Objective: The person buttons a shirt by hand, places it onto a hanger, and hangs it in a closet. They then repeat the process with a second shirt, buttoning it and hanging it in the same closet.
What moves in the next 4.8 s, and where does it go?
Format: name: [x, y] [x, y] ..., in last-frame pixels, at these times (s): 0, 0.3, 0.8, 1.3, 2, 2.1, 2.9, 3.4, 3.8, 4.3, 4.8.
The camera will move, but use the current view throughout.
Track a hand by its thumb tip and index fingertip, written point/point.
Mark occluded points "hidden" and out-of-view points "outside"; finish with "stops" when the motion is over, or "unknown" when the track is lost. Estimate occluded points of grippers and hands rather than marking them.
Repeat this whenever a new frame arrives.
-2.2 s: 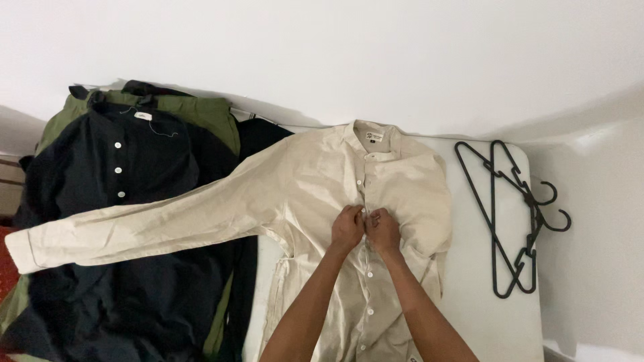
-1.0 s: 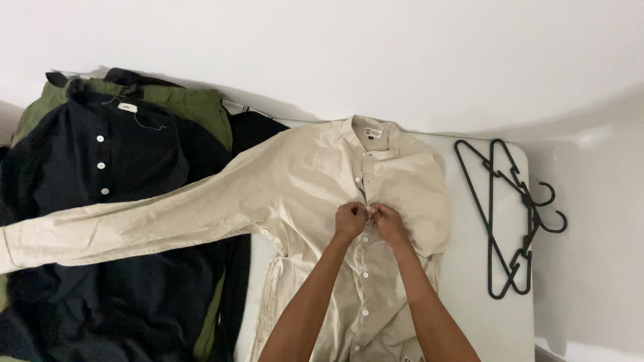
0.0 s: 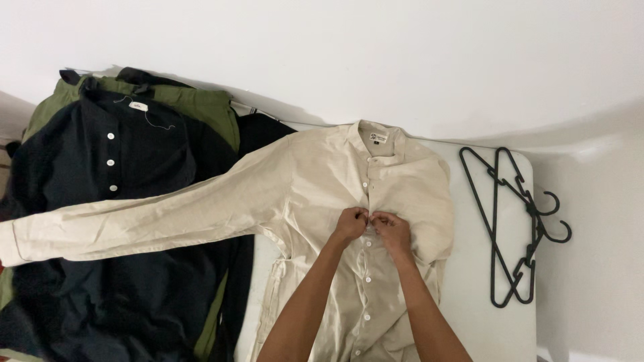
left hand: [367, 214]/[369, 216] [372, 214]/[372, 217] [365, 212]/[363, 213] [359, 205]/[356, 204] [363, 187]/[360, 184] [366, 189]/[360, 186] [370, 184]/[374, 186] [369, 183]/[372, 189] [372, 184]/[373, 190] [368, 183]/[368, 184] [369, 185]/[364, 182]
right hand: [372, 218]/[372, 215] [373, 218]/[373, 215] [373, 216]/[373, 216] [376, 211]/[378, 209] [376, 190]/[379, 190] [377, 190]/[378, 193] [379, 187]/[376, 184] [379, 188]/[376, 183] [373, 188]/[374, 186] [372, 185]/[372, 188] [386, 187]/[383, 186]

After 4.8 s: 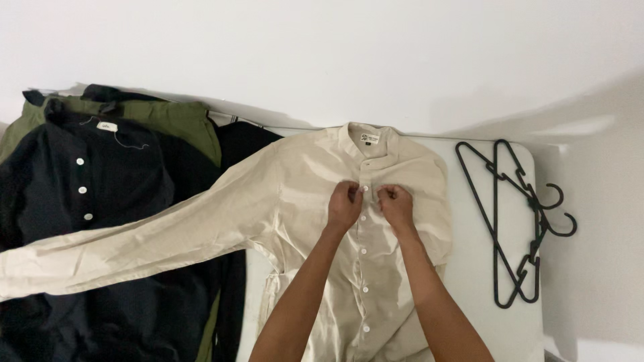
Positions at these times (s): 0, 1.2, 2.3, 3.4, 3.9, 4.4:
black plastic hanger: [509, 210] [511, 222] [422, 153] [389, 167] [364, 173] [359, 182]
left hand: [362, 189]/[357, 186] [357, 221]/[355, 198] [348, 154]/[343, 147] [345, 154]/[346, 147] [368, 153]/[368, 146] [355, 164]/[357, 157]
right hand: [380, 190]/[377, 189] [529, 249]/[536, 246] [467, 159]/[466, 149] [429, 161]/[426, 152] [393, 168]/[389, 159] [401, 158]/[391, 158]

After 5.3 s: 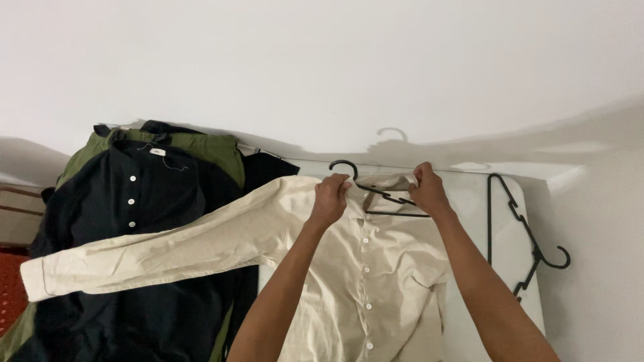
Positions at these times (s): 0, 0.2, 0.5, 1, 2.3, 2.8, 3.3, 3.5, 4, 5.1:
black plastic hanger: [354, 198] [351, 195] [353, 193] [352, 192] [342, 187] [371, 199] [364, 200] [376, 205] [375, 200] [377, 192]
left hand: [347, 183]/[348, 178] [342, 181]/[343, 178] [345, 177]/[343, 174] [352, 182]/[348, 166] [331, 178]/[326, 174] [359, 190]/[356, 181] [349, 190]/[346, 182] [364, 195]/[364, 189] [361, 190]/[358, 186] [345, 187]/[347, 173]
right hand: [411, 185]/[417, 174] [416, 192]/[418, 189] [420, 188]/[416, 190] [423, 192]/[417, 191] [436, 197]/[435, 194] [411, 188]/[409, 184] [436, 180]/[425, 175] [410, 182]/[399, 176] [410, 199]/[399, 170] [398, 190]/[391, 174]

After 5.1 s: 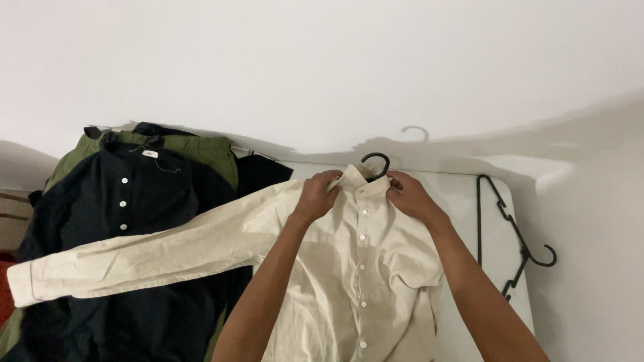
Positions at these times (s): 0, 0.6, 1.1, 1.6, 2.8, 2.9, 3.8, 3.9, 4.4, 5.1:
left hand: [339, 188]/[341, 174] [340, 191]/[334, 165] [354, 185]/[358, 181] [356, 185]/[358, 181] [359, 186]/[360, 187] [359, 186]/[359, 187] [361, 196]/[362, 185] stops
right hand: [391, 190]/[384, 175] [397, 185]/[391, 170] [395, 183]/[389, 170] [367, 194]/[366, 180] [366, 193]/[363, 183] [365, 193]/[363, 182] [368, 193]/[367, 187] [369, 192]/[365, 186] [370, 190]/[368, 186] [370, 187]/[372, 187]

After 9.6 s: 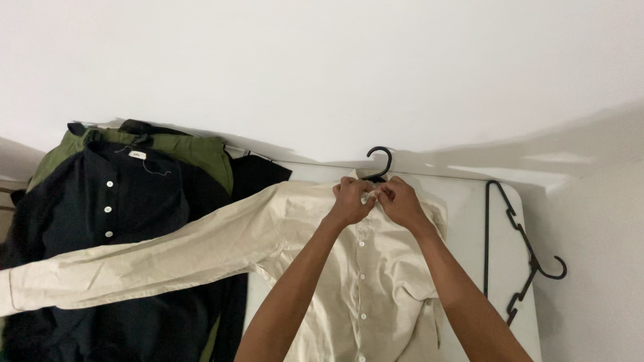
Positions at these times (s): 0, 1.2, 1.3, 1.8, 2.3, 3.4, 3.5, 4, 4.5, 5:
cream long-sleeved button shirt: [353, 274] [353, 273] [354, 273] [353, 272] [354, 272] [353, 273] [353, 273] [354, 275] [355, 278] [352, 313]
black plastic hanger: [370, 193] [370, 193] [370, 193] [370, 193] [370, 193] [370, 193] [370, 193] [370, 194] [378, 200] [369, 233]
left hand: [375, 202]/[372, 190] [374, 203]/[370, 199] [375, 204]/[370, 201] [376, 204]/[371, 196] [377, 202]/[368, 199] [368, 201]/[369, 195] [357, 193]/[358, 181] [339, 194]/[333, 192] [344, 198]/[338, 190] [332, 232]/[326, 223]
right hand: [378, 194]/[379, 194] [380, 197]/[377, 191] [380, 197]/[377, 191] [382, 197]/[378, 191] [377, 196]/[377, 193] [378, 195]/[378, 191] [387, 191]/[388, 181] [402, 191]/[403, 190] [403, 196]/[407, 174] [396, 230]/[399, 219]

